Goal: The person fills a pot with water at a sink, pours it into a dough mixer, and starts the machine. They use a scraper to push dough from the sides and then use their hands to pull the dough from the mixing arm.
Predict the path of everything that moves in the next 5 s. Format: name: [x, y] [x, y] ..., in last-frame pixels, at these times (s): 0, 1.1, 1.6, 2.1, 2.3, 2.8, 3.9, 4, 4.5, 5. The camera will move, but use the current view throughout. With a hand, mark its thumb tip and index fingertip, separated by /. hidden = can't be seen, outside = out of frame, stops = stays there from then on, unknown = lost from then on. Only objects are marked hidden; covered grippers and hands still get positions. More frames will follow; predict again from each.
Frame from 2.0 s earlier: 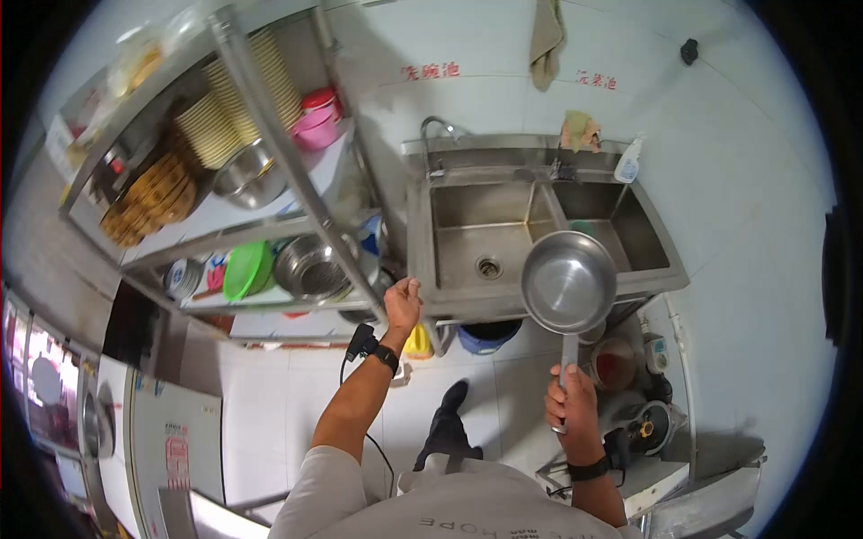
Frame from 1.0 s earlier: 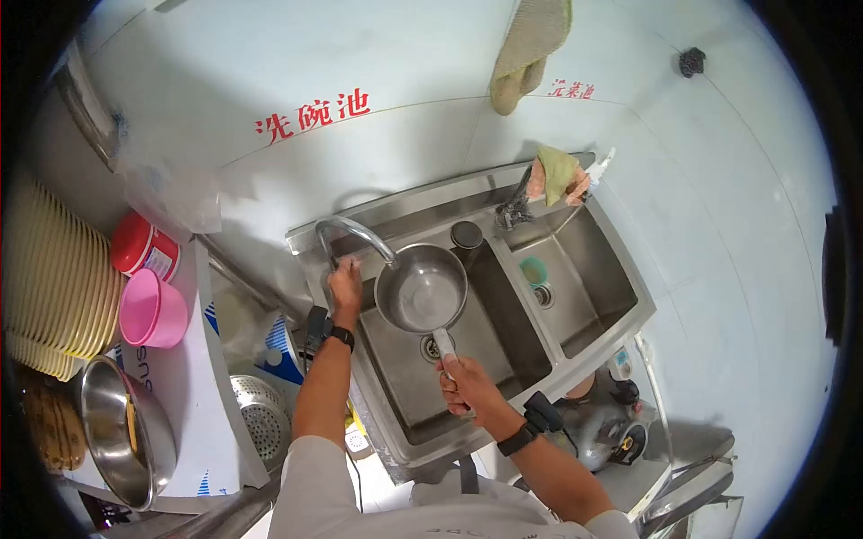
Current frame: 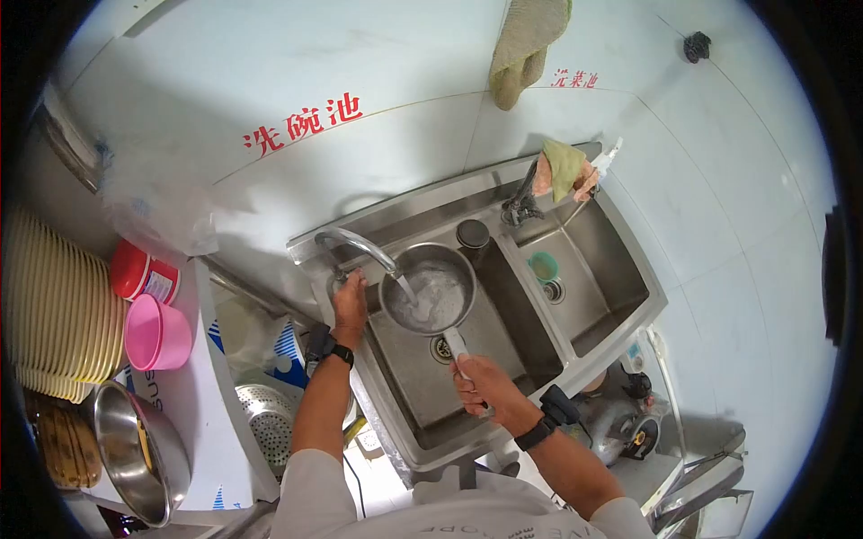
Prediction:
small steel pot with long handle: [427, 290] [641, 464] outside outside hidden outside outside stops
metal faucet handle: [344, 276] [416, 327] hidden hidden hidden hidden hidden hidden hidden hidden
left hand: [363, 279]/[361, 272] [498, 394]/[500, 377] [608, 522]/[619, 514] outside outside outside [679, 534]/[684, 529] stops
right hand: [462, 355]/[456, 375] [618, 525]/[597, 533] outside outside unknown

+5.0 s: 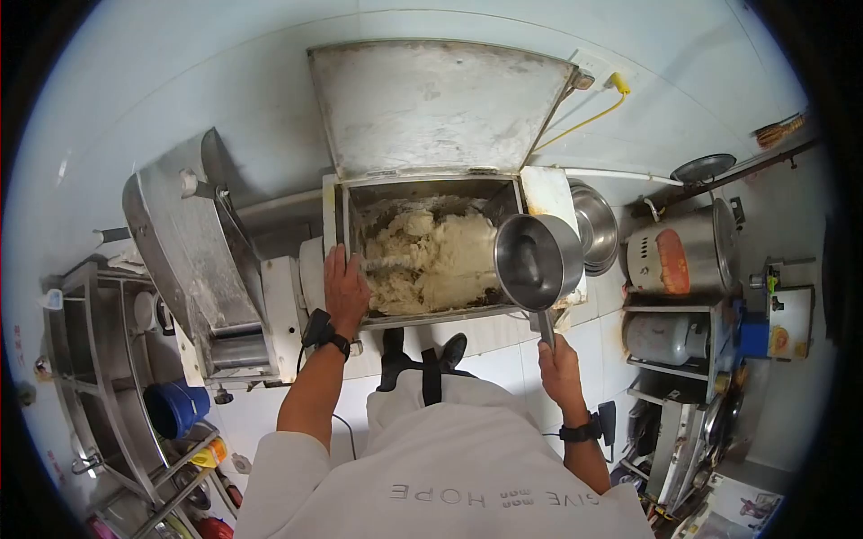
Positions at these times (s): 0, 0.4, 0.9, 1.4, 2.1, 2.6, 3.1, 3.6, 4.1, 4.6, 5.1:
small steel pot with long handle: [538, 264] [520, 266] [542, 262] [531, 266] [540, 257] [663, 247] [598, 230] [591, 228] stops
left hand: [356, 274]/[355, 256] [354, 274]/[354, 257] [354, 275]/[353, 257] [353, 275]/[354, 256] [356, 275]/[355, 258] [362, 274]/[362, 256] [364, 325]/[353, 305] [372, 307]/[359, 290] [359, 279]/[350, 257] [361, 277]/[349, 255] [365, 286]/[369, 264]
right hand: [543, 344]/[544, 346] [530, 349]/[535, 353] [545, 344]/[549, 346] [538, 355]/[547, 354] [537, 348]/[537, 352] [643, 300]/[636, 309] [592, 259]/[593, 267] [590, 269]/[590, 270] [581, 261]/[575, 269] stops

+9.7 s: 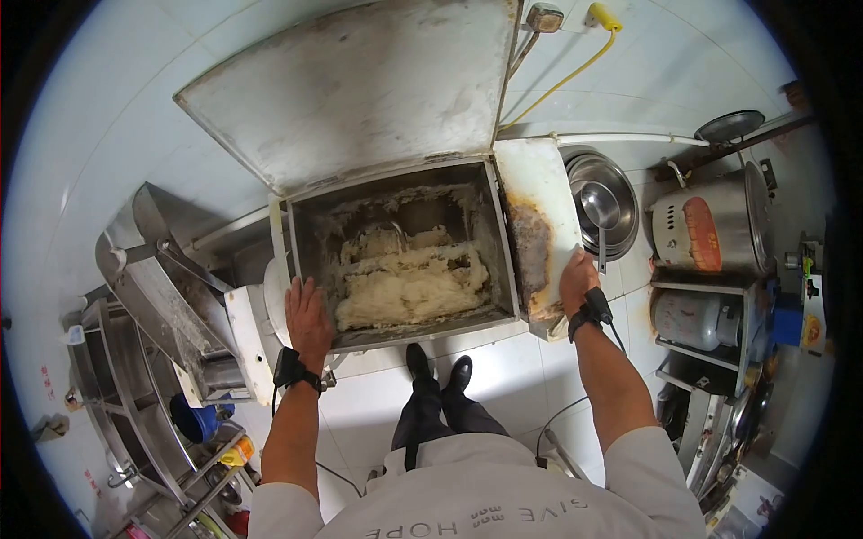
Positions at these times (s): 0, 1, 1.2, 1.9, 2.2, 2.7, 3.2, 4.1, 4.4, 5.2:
pale dough mass: [410, 283] [410, 283] [410, 283] [410, 283] [410, 283] [410, 283] [410, 283] [410, 283] [439, 249] [470, 247]
left hand: [317, 306]/[320, 292] [321, 305]/[322, 291] [322, 305]/[323, 292] [320, 305]/[321, 290] [320, 305]/[321, 291] [321, 302]/[321, 289] [321, 302]/[321, 289] [348, 277]/[332, 257] [397, 305]/[391, 277] [437, 254]/[431, 226]
right hand: [580, 250]/[579, 259] [584, 234]/[580, 246] stops

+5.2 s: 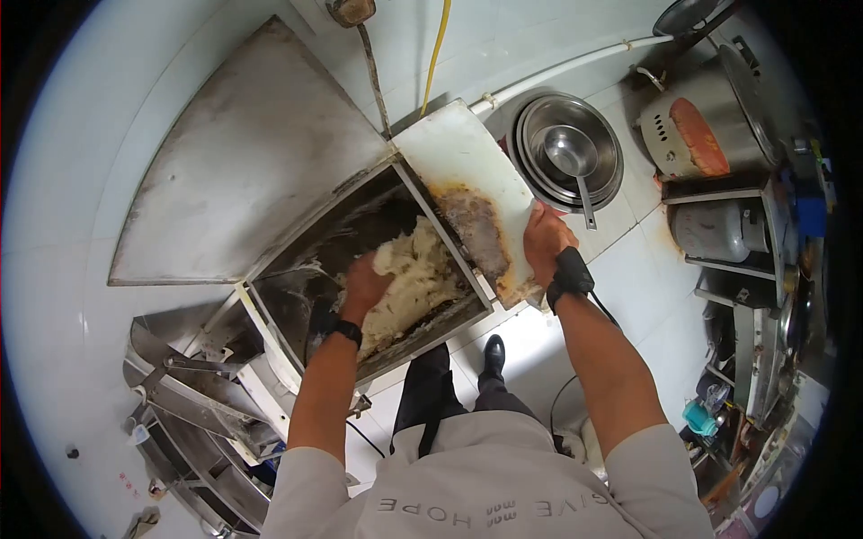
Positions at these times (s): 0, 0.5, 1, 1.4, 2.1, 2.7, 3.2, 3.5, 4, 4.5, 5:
pale dough mass: [406, 279] [374, 277] [378, 271] [382, 261] [397, 271] [387, 282] [390, 279] [381, 285] [375, 286] [380, 262] [393, 268]
left hand: [397, 278]/[382, 251] [355, 319]/[337, 291] [346, 279]/[326, 258] [371, 278]/[339, 245] [378, 341]/[359, 302] [389, 282]/[369, 245] [398, 321]/[393, 278] [354, 327]/[337, 303] [358, 300]/[334, 265] [367, 255]/[348, 239] [368, 289]/[358, 270]

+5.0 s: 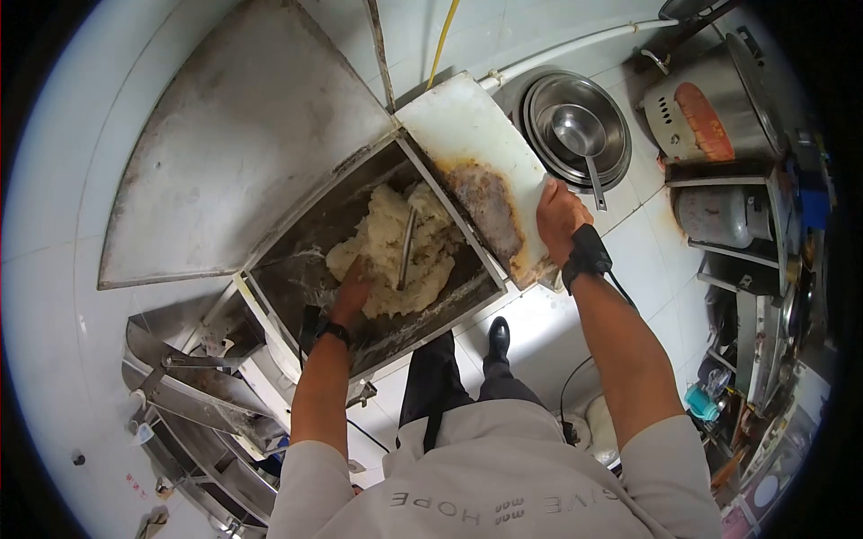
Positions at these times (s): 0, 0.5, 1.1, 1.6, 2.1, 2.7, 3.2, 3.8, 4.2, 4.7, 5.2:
pale dough mass: [399, 251] [409, 258] [408, 265] [393, 265] [380, 260] [383, 259] [387, 257] [402, 264] [406, 270] [399, 249] [392, 245]
left hand: [372, 274]/[360, 254] [423, 322]/[394, 278] [432, 315]/[420, 266] [353, 302]/[343, 291] [346, 287]/[327, 277] [338, 281]/[324, 264] [351, 286]/[347, 275] [397, 306]/[378, 274] [396, 247]/[389, 236] [388, 250]/[360, 232] [382, 258]/[365, 231]

